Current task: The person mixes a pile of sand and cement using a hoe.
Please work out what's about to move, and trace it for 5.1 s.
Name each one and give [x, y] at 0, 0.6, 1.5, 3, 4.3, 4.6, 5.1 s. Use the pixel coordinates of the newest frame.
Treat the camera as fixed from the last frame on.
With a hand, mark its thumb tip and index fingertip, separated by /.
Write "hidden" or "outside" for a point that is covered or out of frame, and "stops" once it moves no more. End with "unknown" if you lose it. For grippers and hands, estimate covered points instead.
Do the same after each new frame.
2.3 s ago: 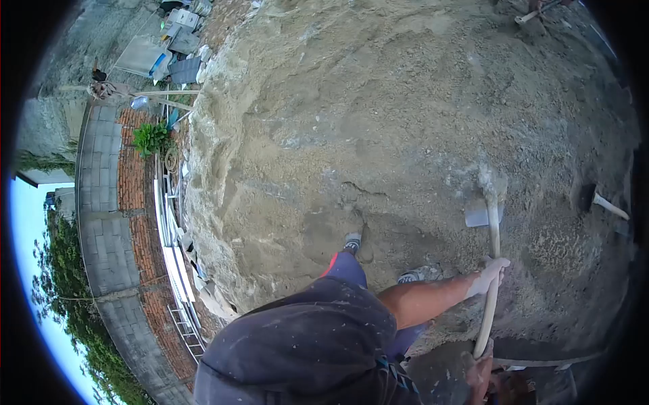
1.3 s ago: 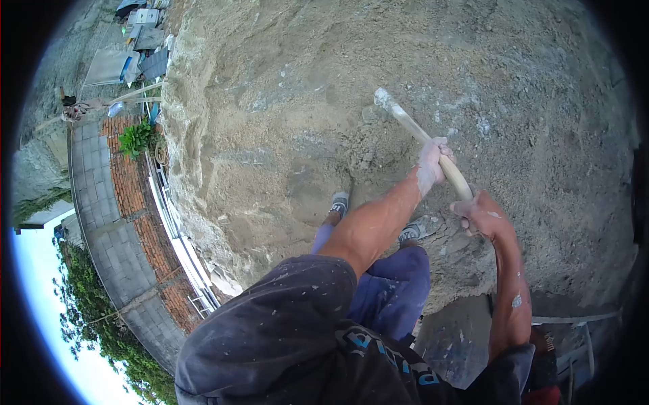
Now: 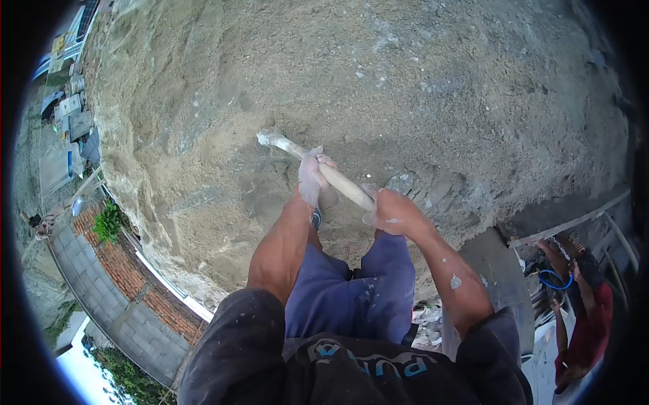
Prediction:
wooden-handled hoe: [302, 154] [542, 159] [347, 60] [402, 139] [552, 234] [500, 196] outside
left hand: [320, 148]/[316, 155] [567, 170]/[561, 179] [370, 92]/[367, 102] [394, 83]/[391, 94] [560, 199]/[557, 206] [505, 149]/[500, 157] outside
right hand: [369, 219]/[371, 195] [550, 308]/[562, 285] [342, 134]/[353, 143] [431, 263]/[432, 249] [545, 330]/[554, 317] [500, 289]/[503, 279] [295, 66]/[306, 60]

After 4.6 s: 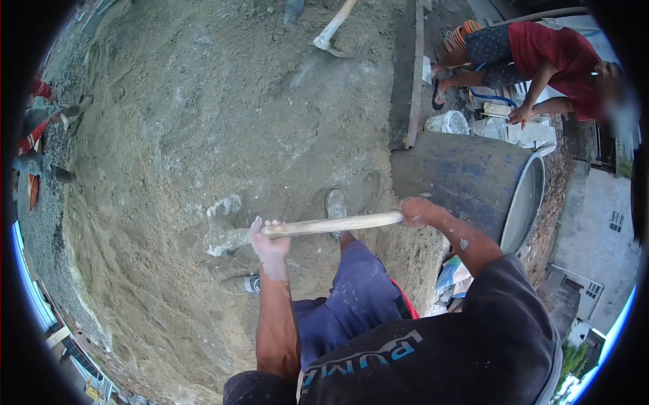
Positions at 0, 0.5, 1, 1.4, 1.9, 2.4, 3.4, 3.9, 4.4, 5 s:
wooden-handled hoe: [294, 229] [140, 319] [203, 262] [300, 193] [247, 277] [175, 307] [317, 211] [163, 307] [244, 264] [362, 177]
left hand: [257, 218]/[261, 225] [147, 310]/[151, 312] [217, 248]/[221, 250] [273, 183]/[285, 182] [226, 271]/[228, 276] [185, 300]/[192, 302] [292, 203]/[300, 206] [176, 300]/[184, 302] [259, 253]/[263, 258] [338, 165]/[344, 168]
right hand: [403, 223]/[397, 214] [191, 316]/[190, 307] [228, 284]/[240, 275] [442, 218]/[443, 192] [351, 262]/[346, 249] [222, 319]/[222, 306] [438, 230]/[437, 212] [220, 312]/[218, 298] [266, 291]/[278, 287] [488, 173]/[481, 156]

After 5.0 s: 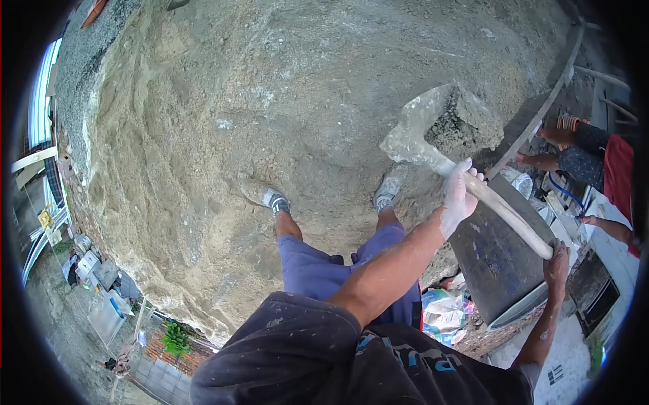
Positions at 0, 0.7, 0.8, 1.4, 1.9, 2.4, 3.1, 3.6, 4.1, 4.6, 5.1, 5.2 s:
wooden-handled hoe: [469, 182] [192, 164] [236, 160] [341, 178] [427, 192] [189, 200] [385, 163] [517, 169] [260, 231] [309, 168] [413, 162] [464, 153]
left hand: [468, 160]/[467, 166] [220, 169]/[225, 175] [265, 170]/[269, 177] [337, 159]/[343, 167] [413, 170]/[413, 177] [206, 193]/[212, 198] [347, 143]/[355, 149] [492, 142]/[495, 149] [228, 212]/[232, 218] [330, 173]/[329, 179] [355, 145]/[366, 148] [404, 133]/[414, 137]
right hand: [546, 256]/[551, 240] [252, 205]/[256, 192] [276, 203]/[283, 193] [401, 228]/[416, 224] [522, 251]/[525, 238] [256, 220]/[257, 212] [460, 195]/[458, 189] [584, 208]/[584, 199] [344, 247]/[341, 239] [339, 208]/[343, 202] [514, 183]/[508, 179] [559, 183]/[556, 169]

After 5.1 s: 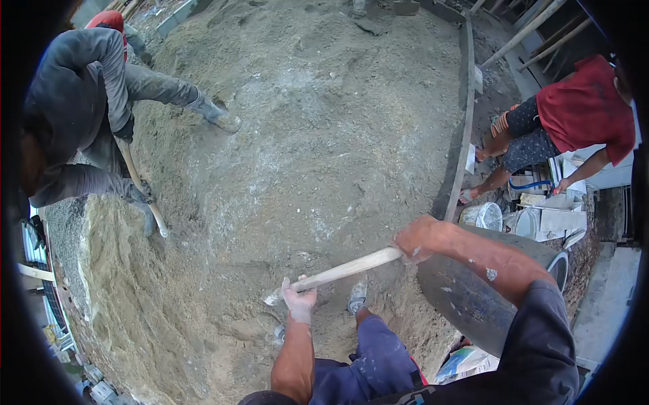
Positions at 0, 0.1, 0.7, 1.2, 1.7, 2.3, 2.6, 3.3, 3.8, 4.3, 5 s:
wooden-handled hoe: [324, 277] [360, 251] [319, 316] [194, 347] [279, 300] [468, 171] [385, 252] [177, 346] [233, 300] [277, 297] [364, 252]
left hand: [286, 276]/[297, 276] [314, 254]/[324, 254] [282, 312]/[284, 315] [204, 340]/[208, 343] [294, 296]/[296, 301] [421, 174]/[427, 173] [339, 251]/[343, 254] [172, 339]/[175, 341] [254, 305]/[257, 308] [278, 286]/[285, 289] [336, 241]/[338, 245]
right hand: [413, 253]/[410, 251] [471, 215]/[463, 205] [406, 293]/[405, 288] [236, 352]/[236, 347] [312, 327]/[314, 319] [564, 140]/[558, 129] [474, 219]/[474, 214] [215, 346]/[215, 343] [267, 329]/[270, 323] [311, 309]/[314, 302] [491, 237]/[490, 225]

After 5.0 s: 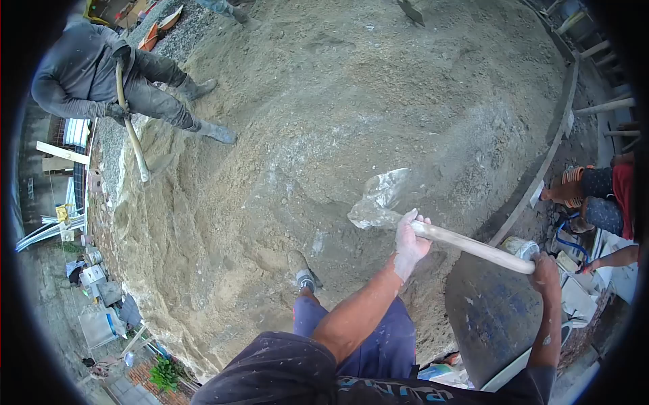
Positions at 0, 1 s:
wooden-handled hoe: [431, 232] [261, 209]
left hand: [414, 211]/[413, 215] [287, 230]/[289, 234]
right hand: [533, 272]/[537, 261] [264, 250]/[270, 255]

